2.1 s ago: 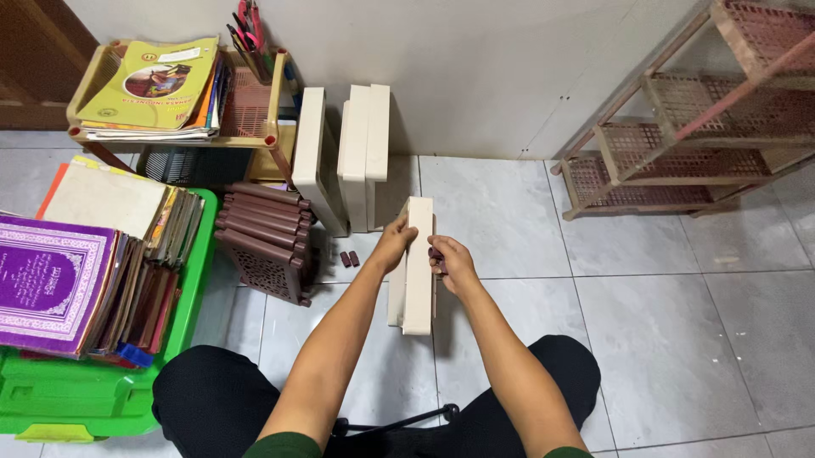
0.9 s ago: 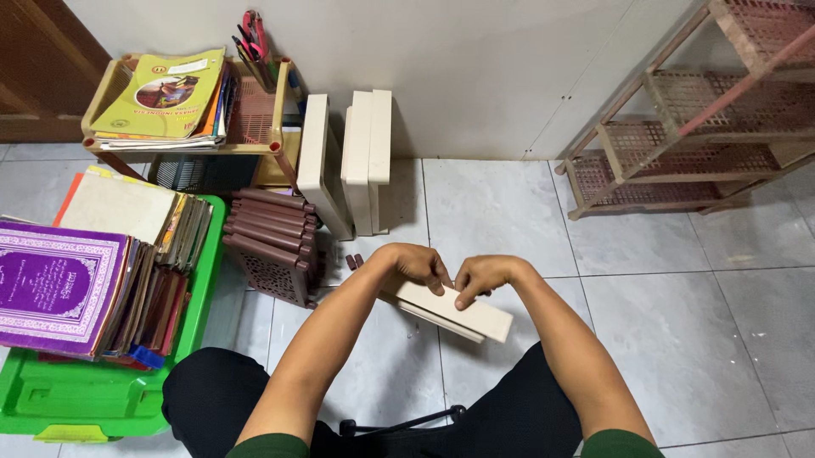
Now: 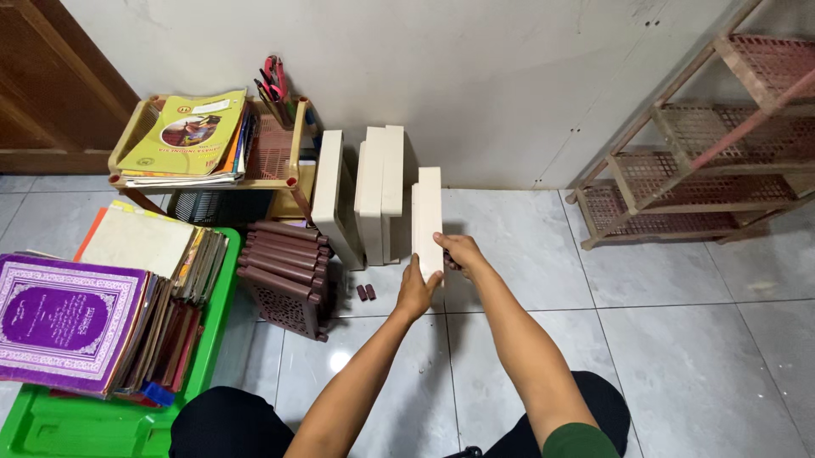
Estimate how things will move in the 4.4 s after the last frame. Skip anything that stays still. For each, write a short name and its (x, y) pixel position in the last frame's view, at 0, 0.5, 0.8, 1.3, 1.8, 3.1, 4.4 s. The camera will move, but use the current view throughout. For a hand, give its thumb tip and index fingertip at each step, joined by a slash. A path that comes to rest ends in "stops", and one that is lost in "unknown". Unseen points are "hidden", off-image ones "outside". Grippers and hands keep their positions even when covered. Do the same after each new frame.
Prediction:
cream nested plastic shelf trays: (428, 226) (425, 205) (425, 198) (417, 176) (415, 175) (406, 184) (406, 184)
left hand: (440, 273)/(413, 253) (427, 243)/(417, 239) (426, 232)/(420, 228) (421, 221)/(406, 212) (418, 229)/(409, 218) (379, 310)/(382, 308) (394, 312)/(392, 317)
right hand: (436, 236)/(436, 251) (431, 244)/(433, 250) (433, 239)/(436, 235) (423, 212)/(430, 207) (421, 205)/(426, 199) (389, 302)/(393, 303) (395, 305)/(400, 304)

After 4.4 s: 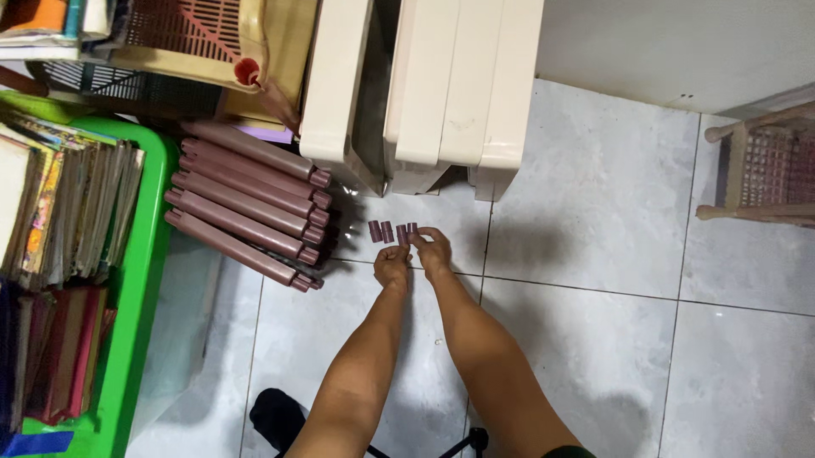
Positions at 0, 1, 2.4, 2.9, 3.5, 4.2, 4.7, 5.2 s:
cream nested plastic shelf trays: (509, 92) (509, 92) (509, 92) (509, 92) (509, 92) (501, 52) (501, 51) (526, 82)
small brown plastic connector peg: (402, 235) (385, 234) (385, 234) hidden hidden hidden hidden hidden
left hand: (406, 244)/(402, 250) (401, 244)/(403, 252) (281, 262)/(317, 240) (398, 363)/(425, 274) (337, 229)/(424, 209) (502, 349)/(509, 314) (469, 318)/(475, 293) (480, 331)/(487, 306)
right hand: (410, 237)/(416, 234) (423, 236)/(420, 233) (393, 286)/(423, 214) (418, 244)/(381, 201) outside/(311, 393) (483, 121)/(516, 109) (485, 119)/(498, 107) (516, 132)/(523, 118)

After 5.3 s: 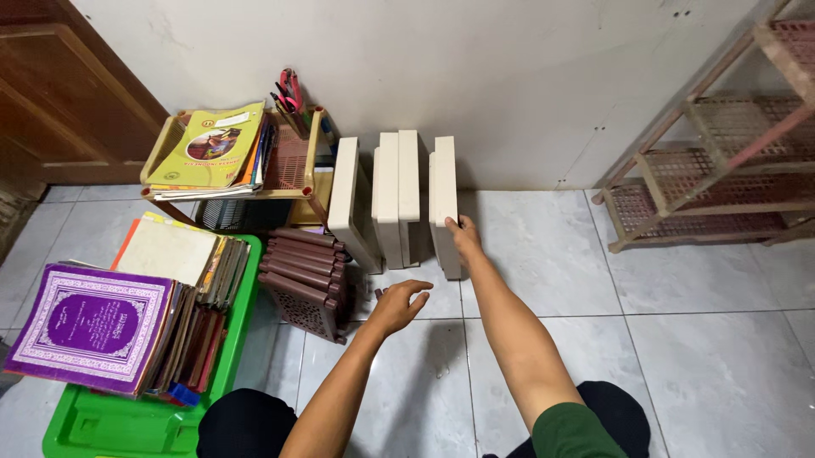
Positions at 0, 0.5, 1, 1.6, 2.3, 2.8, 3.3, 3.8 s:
cream nested plastic shelf trays: (444, 197) (460, 252) (478, 267) (466, 308) (435, 305) (447, 319) (440, 318) (439, 311)
left hand: (426, 295)/(431, 287) (437, 297)/(439, 287) (428, 303)/(430, 291) (369, 254)/(360, 237) (378, 275)/(392, 277) (410, 273)/(417, 277) (392, 293)/(395, 288) (388, 290)/(396, 288)
right hand: (446, 217)/(451, 215) (471, 226)/(469, 232) (574, 250)/(550, 238) (582, 213)/(552, 222) (528, 220)/(508, 226) (421, 294)/(419, 260) (403, 311)/(401, 282) (403, 308)/(398, 280)

